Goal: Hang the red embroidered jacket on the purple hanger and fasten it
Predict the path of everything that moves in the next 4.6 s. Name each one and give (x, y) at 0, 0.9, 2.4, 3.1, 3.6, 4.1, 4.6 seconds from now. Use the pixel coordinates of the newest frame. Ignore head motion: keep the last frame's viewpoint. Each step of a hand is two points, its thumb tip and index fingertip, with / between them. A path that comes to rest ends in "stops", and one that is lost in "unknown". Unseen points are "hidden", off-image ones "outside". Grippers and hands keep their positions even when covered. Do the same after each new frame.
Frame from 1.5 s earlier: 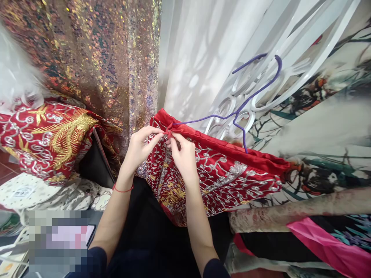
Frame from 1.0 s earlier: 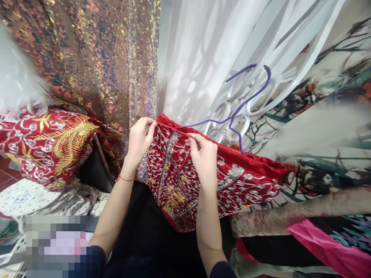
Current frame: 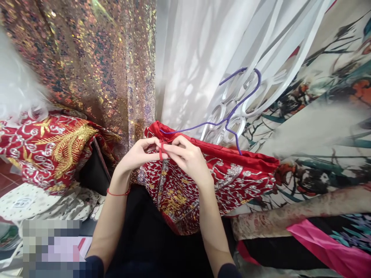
red jacket with gold embroidery: (51, 151) (51, 151) (51, 151) (51, 151) (51, 151) (44, 169) (111, 134)
red skirt with silver embroidery: (194, 181) (196, 181) (192, 180) (201, 184) (208, 179) (197, 190) (197, 190)
left hand: (168, 158)/(162, 154) (153, 126)/(153, 127) (156, 123)/(159, 126) (151, 138)/(157, 135) (136, 161)/(136, 150) (88, 188)/(88, 182) (46, 126)/(44, 126)
right hand: (168, 149)/(160, 148) (189, 140)/(184, 138) (261, 157)/(258, 168) (276, 154)/(271, 175) (121, 147)/(113, 140) (21, 151)/(26, 154) (115, 88)/(122, 92)

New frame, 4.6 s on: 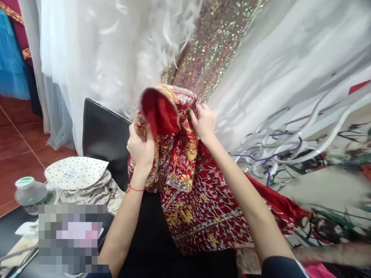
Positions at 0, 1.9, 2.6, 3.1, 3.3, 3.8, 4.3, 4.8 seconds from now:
red jacket with gold embroidery: (168, 139) (168, 160) (181, 173) (194, 175) (197, 177) (203, 176) (200, 181) (200, 163)
left hand: (150, 124)/(143, 122) (191, 134)/(187, 126) (221, 146)/(234, 136) (240, 152)/(231, 153) (245, 157)/(235, 154) (251, 154)/(243, 155) (230, 154)/(233, 153) (212, 182)/(198, 172)
right hand: (191, 109)/(191, 112) (240, 124)/(237, 121) (237, 154)/(232, 158) (283, 171)/(271, 168) (266, 181)/(261, 183) (252, 179)/(242, 178) (284, 187)/(274, 190) (283, 184)/(289, 194)

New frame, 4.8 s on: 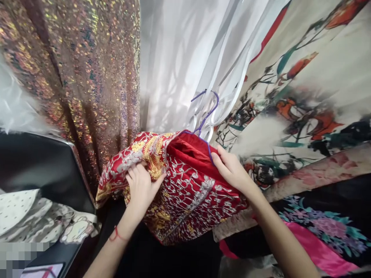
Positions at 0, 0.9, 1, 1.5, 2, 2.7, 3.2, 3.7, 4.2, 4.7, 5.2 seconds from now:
red jacket with gold embroidery: (142, 158) (129, 145) (130, 147) (129, 149) (126, 151) (118, 153) (133, 156) (141, 169) (147, 185) (178, 179) (172, 168)
left hand: (161, 173)/(144, 168) (130, 110)/(130, 112) (137, 113)/(134, 114) (142, 122)/(140, 116) (138, 123)/(137, 117) (118, 137)/(116, 129) (138, 140)/(125, 152) (158, 149)/(139, 149) (175, 141)/(159, 147) (171, 145)/(151, 149) (195, 160)/(201, 156)
right hand: (212, 153)/(219, 161) (205, 161)/(204, 163) (209, 161)/(212, 165) (214, 158)/(222, 165) (213, 156)/(221, 163) (221, 161)/(217, 158) (231, 159)/(227, 157) (216, 173)/(208, 171) (266, 156)/(263, 162) (217, 194)/(213, 200) (223, 202)/(225, 201)

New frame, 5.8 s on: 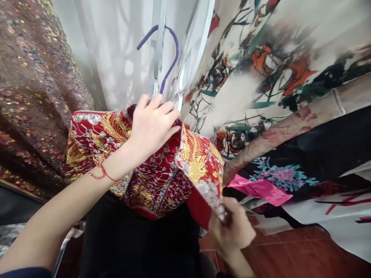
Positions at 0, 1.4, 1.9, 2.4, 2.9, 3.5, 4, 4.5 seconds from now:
red jacket with gold embroidery: (148, 154) (145, 152) (152, 159) (143, 158) (146, 157) (149, 157) (151, 149) (149, 147)
left hand: (179, 123)/(175, 124) (147, 170)/(147, 169) (138, 167)/(139, 174) (131, 175)/(114, 179) (155, 192)/(154, 200) (143, 185)/(137, 189) (138, 194)/(141, 197) (144, 201)/(147, 200)
right hand: (209, 203)/(206, 204) (197, 178)/(210, 173) (221, 201)/(215, 196) (181, 191)/(189, 182) (164, 157)/(169, 139) (167, 169)/(162, 154) unknown

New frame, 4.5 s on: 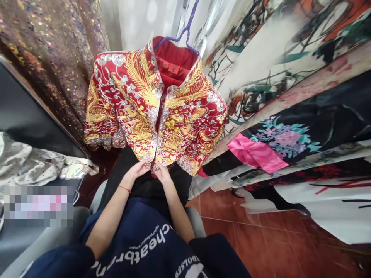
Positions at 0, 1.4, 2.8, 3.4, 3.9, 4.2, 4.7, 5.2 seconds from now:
red jacket with gold embroidery: (158, 110) (159, 113) (158, 115) stops
left hand: (148, 156)/(151, 157) (150, 162)/(151, 162) (150, 165)/(148, 160) (149, 173)/(149, 169) (150, 175)/(150, 169) (150, 174)/(148, 168) (148, 172)/(143, 165) (141, 169)/(135, 167)
right hand: (158, 158)/(155, 158) (154, 162)/(156, 156) (150, 171)/(152, 177) (146, 172)/(148, 179) (146, 173)/(148, 179) (146, 168)/(146, 167) (148, 158)/(146, 164) (154, 144)/(151, 148)

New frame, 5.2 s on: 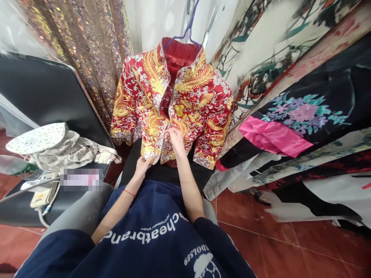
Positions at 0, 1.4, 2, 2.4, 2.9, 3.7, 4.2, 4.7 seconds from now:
red jacket with gold embroidery: (171, 107) (173, 111) (167, 112) (171, 105) (170, 109) (168, 112) (169, 112) (172, 115)
left hand: (156, 153)/(151, 153) (165, 132)/(163, 133) (164, 75)/(166, 75) (160, 58)/(158, 59) (151, 55)/(141, 63) (147, 59)/(141, 67) (146, 61)/(141, 71) (148, 62)/(142, 72)
right hand: (167, 130)/(164, 133) (167, 78)/(161, 83) (170, 82)/(171, 85) (181, 73)/(182, 62) (202, 84)/(209, 65) (202, 79)/(209, 79) (175, 84)/(175, 95) (176, 80)/(172, 90)

